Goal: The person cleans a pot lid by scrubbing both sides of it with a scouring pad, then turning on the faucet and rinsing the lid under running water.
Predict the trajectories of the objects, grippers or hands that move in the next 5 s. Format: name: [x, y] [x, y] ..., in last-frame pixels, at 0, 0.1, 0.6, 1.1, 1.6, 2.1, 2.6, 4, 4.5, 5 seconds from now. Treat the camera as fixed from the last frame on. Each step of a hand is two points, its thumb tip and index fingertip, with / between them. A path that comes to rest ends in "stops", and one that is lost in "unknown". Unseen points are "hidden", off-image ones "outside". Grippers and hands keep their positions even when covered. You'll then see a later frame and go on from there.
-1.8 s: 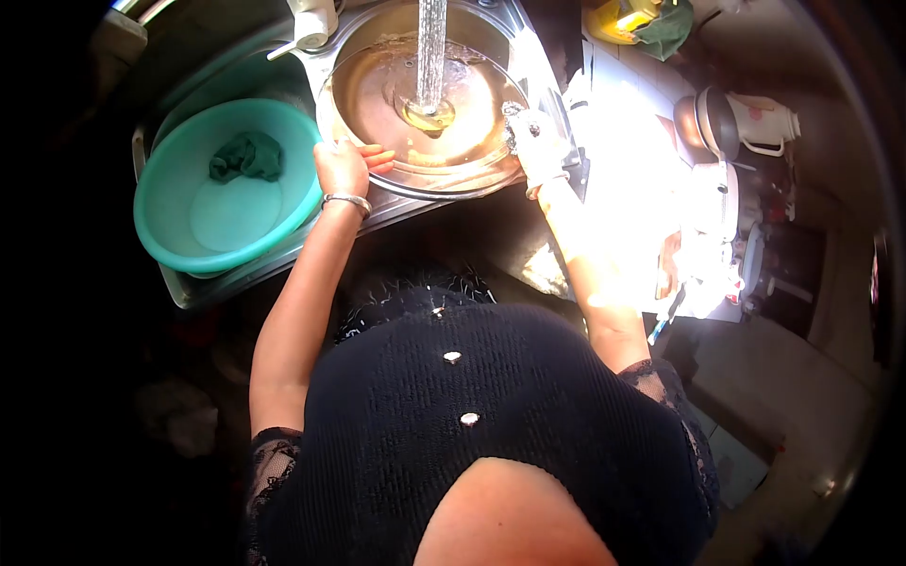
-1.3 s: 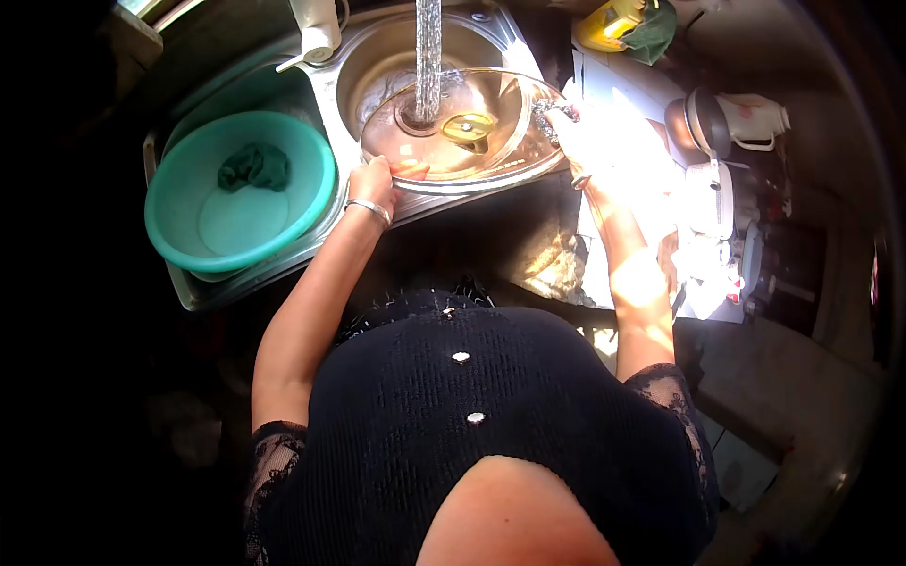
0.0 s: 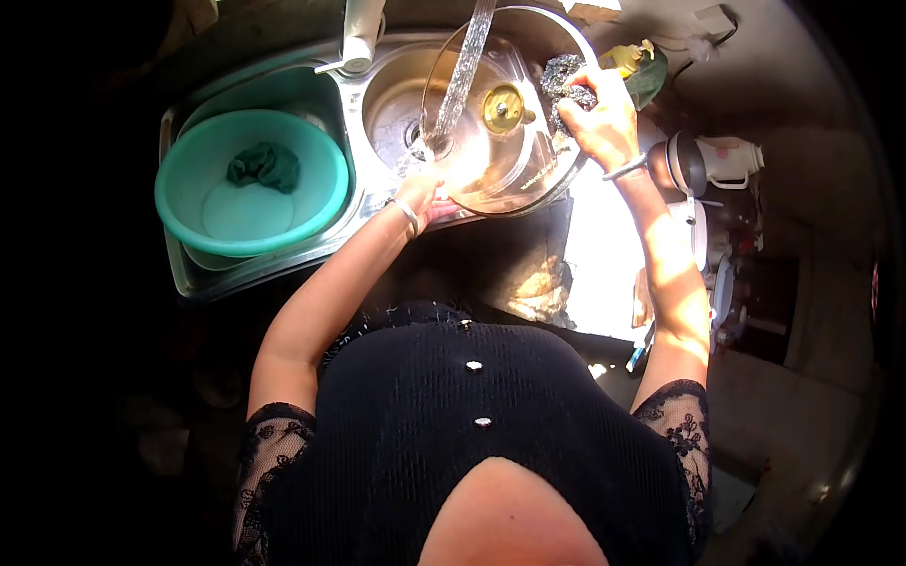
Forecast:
round glass pot lid with knob: [505, 110] [508, 107] [491, 105] [426, 140] [437, 146] [437, 144] [439, 136] [446, 145] [447, 145] [457, 144]
steel wool scouring pad: [566, 88] [561, 85] [530, 94] [492, 172] [463, 236] [450, 156] [421, 120] [398, 111] [393, 127] [409, 179]
left hand: [440, 178]/[448, 181] [435, 165]/[440, 168] [444, 29]/[440, 63] [386, 121]/[396, 105] [393, 171]/[392, 131] [397, 170]/[395, 148] [404, 178]/[399, 163] [399, 193]/[400, 164] [399, 187]/[401, 158] [371, 157]/[395, 156]
right hand: [566, 101]/[572, 82] [561, 103]/[568, 84] [537, 127]/[538, 105] [466, 204]/[462, 199] [488, 250]/[477, 242] [463, 171]/[456, 151] [412, 139]/[415, 132] [405, 128]/[397, 117] [403, 149]/[393, 137] [421, 211]/[414, 196]

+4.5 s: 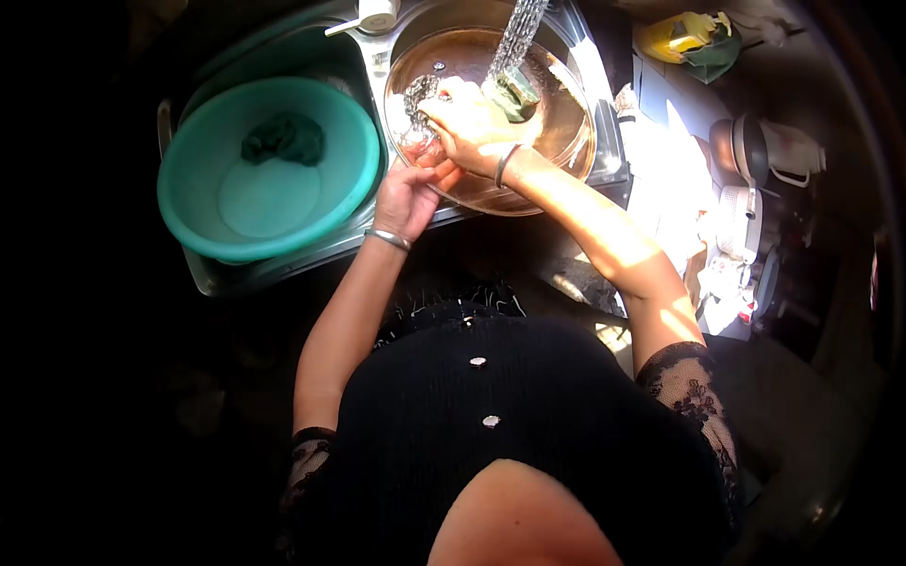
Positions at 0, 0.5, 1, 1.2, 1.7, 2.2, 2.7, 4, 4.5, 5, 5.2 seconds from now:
steel wool scouring pad: [423, 99] [445, 165] [575, 89] [544, 138] [583, 103] [571, 64] [560, 60] [556, 90] [493, 107] [504, 111] [486, 109]
left hand: [433, 174]/[435, 134] [398, 136]/[428, 133] [406, 137]/[425, 145] [401, 136]/[423, 144] [402, 136]/[420, 143] stops
right hand: [437, 125]/[424, 111] [460, 202]/[451, 187] [569, 125]/[563, 108] [550, 168]/[546, 152] [578, 128]/[576, 114] [569, 81]/[567, 79] [562, 74]/[557, 65] [555, 117]/[550, 99] [509, 149]/[497, 125] [513, 149]/[506, 136] [503, 145]/[491, 127]

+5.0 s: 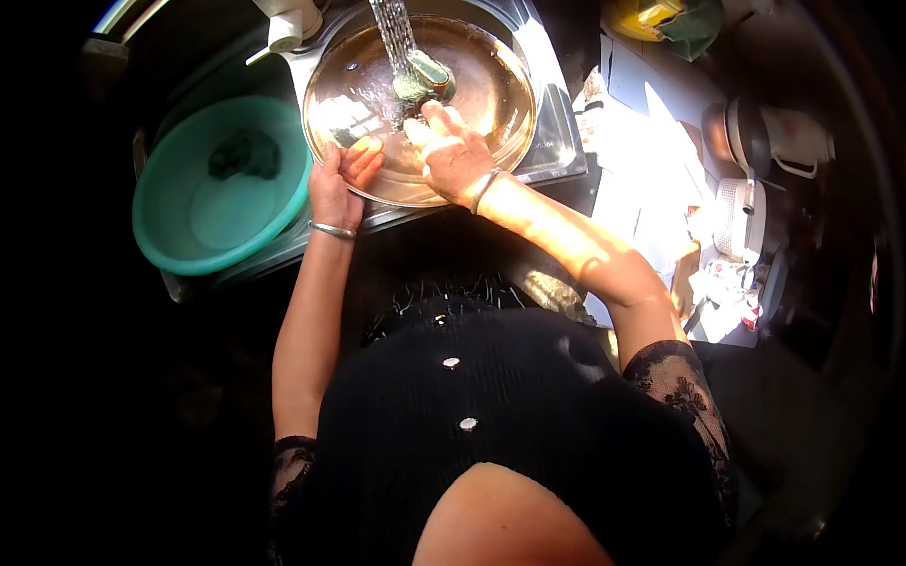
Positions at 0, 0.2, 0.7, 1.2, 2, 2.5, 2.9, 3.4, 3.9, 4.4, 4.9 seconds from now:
round glass pot lid with knob: [419, 109] [420, 110] [408, 109] [395, 107] [392, 108] [391, 108] [391, 108] stops
steel wool scouring pad: [411, 110] [392, 112] [408, 182] [406, 178] [446, 160] [414, 175] [440, 167] [403, 176] [419, 172] [447, 156] [410, 109]
left hand: [328, 142]/[348, 147] [326, 144]/[345, 149] [318, 146]/[346, 146] stops
right hand: [424, 150]/[416, 136] [415, 147]/[398, 129] [441, 213]/[410, 202] [444, 200]/[410, 192] [473, 181]/[449, 173] [446, 197]/[417, 191] [472, 185]/[443, 181] [444, 197]/[412, 194] [455, 187]/[428, 183] [478, 173]/[451, 167] [432, 130]/[406, 116]

